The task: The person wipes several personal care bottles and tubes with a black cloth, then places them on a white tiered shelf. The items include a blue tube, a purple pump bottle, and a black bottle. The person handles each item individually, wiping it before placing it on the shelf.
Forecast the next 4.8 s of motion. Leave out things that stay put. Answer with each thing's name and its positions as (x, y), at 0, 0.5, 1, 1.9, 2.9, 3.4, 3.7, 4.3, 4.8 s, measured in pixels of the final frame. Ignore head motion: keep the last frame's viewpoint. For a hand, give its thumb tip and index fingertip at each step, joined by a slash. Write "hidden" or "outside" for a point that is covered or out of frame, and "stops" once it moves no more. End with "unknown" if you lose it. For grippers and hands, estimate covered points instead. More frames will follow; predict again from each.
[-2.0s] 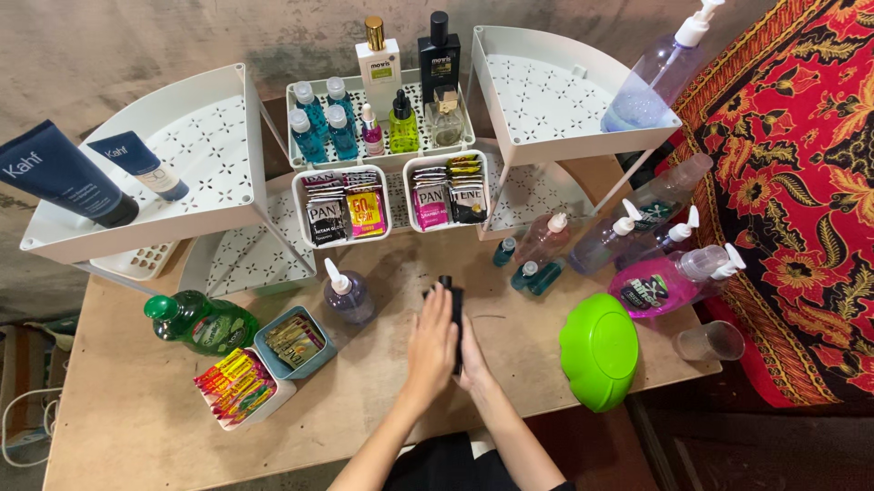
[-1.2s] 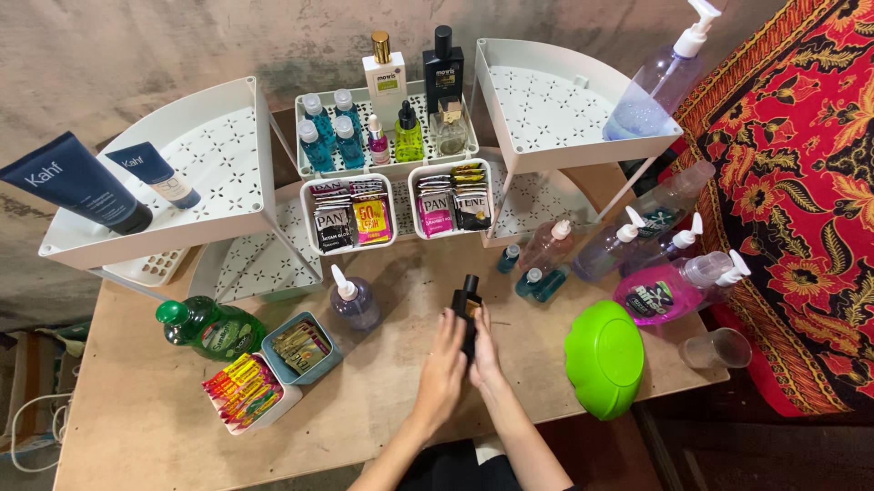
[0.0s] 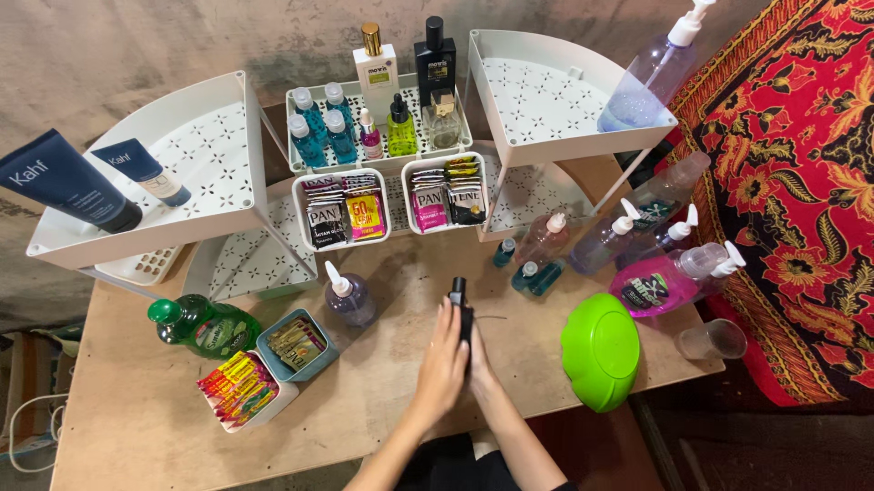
black perfume bottle with gold label: (462, 318) (462, 309) (446, 311) (457, 309) (441, 321) (446, 322) (469, 318) (474, 246) (467, 239)
black cloth: (466, 327) (474, 335) (467, 327) (442, 322) (440, 325) (439, 326) (450, 344) (428, 349) (428, 349)
left hand: (464, 347)/(454, 307) (472, 356)/(464, 316) (467, 351)/(463, 314) (464, 356)/(454, 317) (450, 342)/(452, 313) (447, 334)/(438, 299) (449, 372)/(446, 338) (360, 157)/(346, 121) (371, 85)/(363, 60)
right hand: (472, 316)/(450, 312) (483, 309)/(451, 310) (469, 313)/(437, 307) (474, 310)/(445, 301) (458, 312)/(442, 300) (458, 316)/(454, 294) (471, 303)/(469, 288) (479, 244)/(490, 215) (471, 239)/(483, 212)

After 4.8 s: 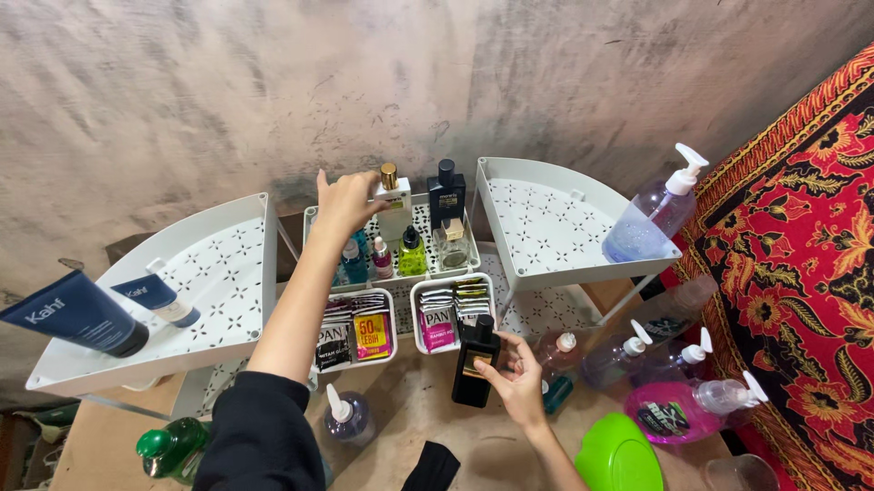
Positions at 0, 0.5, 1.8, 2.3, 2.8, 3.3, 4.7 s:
black perfume bottle with gold label: (475, 366) (461, 365) (209, 274) (214, 271) (204, 275) (191, 278) (191, 278)
black cloth: (433, 468) (433, 468) (433, 468) (433, 468) (433, 468) (433, 468) (472, 427)
small round purple pump bottle: (348, 416) (348, 416) (348, 416) (348, 416) (348, 416) (348, 416) (431, 434)
small blue and white Kahf tube: (157, 300) (157, 300) (157, 300) (157, 300) (144, 298) (136, 299) (136, 299)
left hand: (386, 208)/(379, 185) (384, 198)/(367, 156) (107, 331)/(73, 314) (127, 301)/(86, 265) (142, 303)/(125, 268) (94, 389)/(54, 348) (465, 456)/(466, 422)
right hand: (479, 364)/(492, 334) (465, 366)/(478, 334) (212, 277)/(227, 241) (219, 277)/(232, 242) (211, 279)/(219, 245) (223, 272)/(234, 227) (473, 431)/(473, 410)

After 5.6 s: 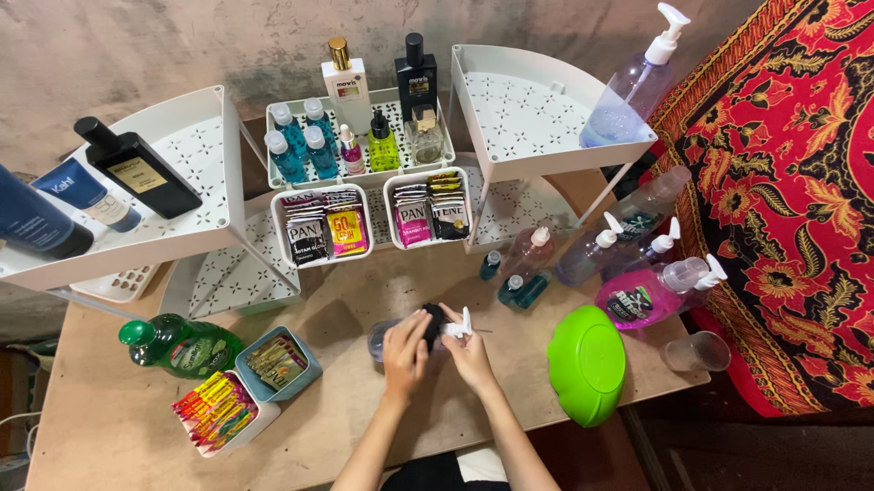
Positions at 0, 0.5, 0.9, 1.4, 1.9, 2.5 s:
black cloth: (432, 323) (428, 316) (392, 325) (407, 346) (411, 328) (414, 328)
small round purple pump bottle: (407, 337) (406, 340) (416, 336) (418, 327) (422, 323) (423, 318)
left hand: (421, 339)/(424, 318) (428, 330)/(427, 310) (384, 321)/(395, 315) (399, 322)/(405, 308) (399, 312)/(409, 297) (407, 326)/(403, 302)
right hand: (444, 337)/(444, 309) (435, 333)/(439, 302) (427, 330)/(425, 306) (426, 315)/(433, 301) (445, 304)/(435, 295) (440, 305)/(432, 297)

